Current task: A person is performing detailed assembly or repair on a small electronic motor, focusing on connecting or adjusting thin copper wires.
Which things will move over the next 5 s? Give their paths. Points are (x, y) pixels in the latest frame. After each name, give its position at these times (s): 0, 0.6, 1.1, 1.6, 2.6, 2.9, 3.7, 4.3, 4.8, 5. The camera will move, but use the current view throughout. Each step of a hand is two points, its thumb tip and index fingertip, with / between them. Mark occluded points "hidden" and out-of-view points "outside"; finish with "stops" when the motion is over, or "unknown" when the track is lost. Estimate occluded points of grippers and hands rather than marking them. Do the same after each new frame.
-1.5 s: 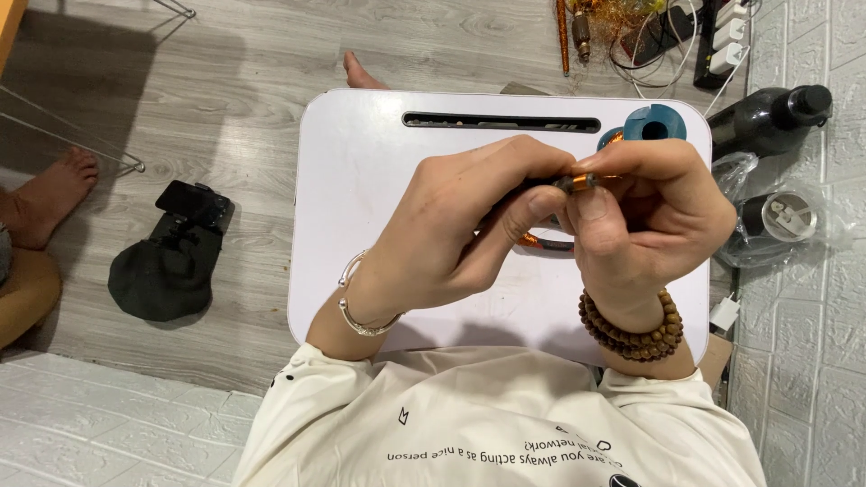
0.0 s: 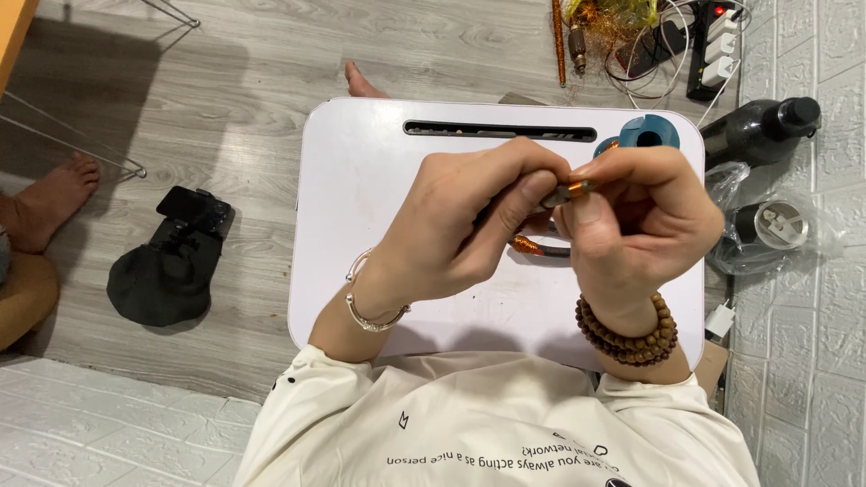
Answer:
small dark motor rotor with copper wire winding: (547, 200) (539, 204) (543, 200) (548, 203) (542, 204) (536, 225) (543, 213) stops
left hand: (540, 182)/(562, 185) (574, 216)/(547, 190) (553, 205)/(567, 184) (545, 203)/(569, 199) (551, 205)/(569, 200) (548, 197)/(555, 235) (566, 222)/(573, 201) (591, 238)/(555, 199) (566, 217)/(579, 193) (557, 217)/(582, 198)
right hand: (584, 177)/(590, 175) (593, 179)/(594, 170) (596, 183)/(611, 176) (587, 187)/(585, 167) (585, 183)/(587, 177) (578, 197)/(564, 185) (593, 195)/(582, 179) (594, 194)/(589, 180) (602, 190)/(598, 181) (595, 194)/(595, 185)

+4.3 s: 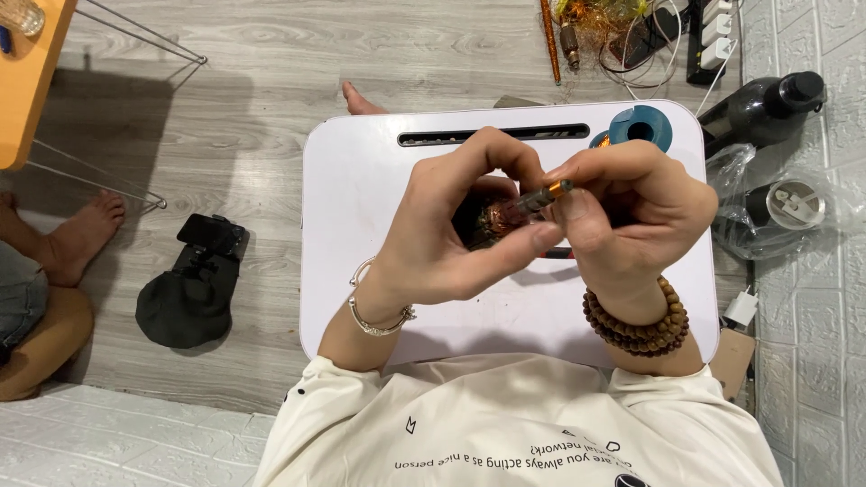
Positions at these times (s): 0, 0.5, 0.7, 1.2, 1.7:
left hand: (561, 230)/(525, 194) (531, 211)/(548, 187) (522, 211)/(551, 191) (555, 228)/(538, 202) (524, 215)/(554, 184)

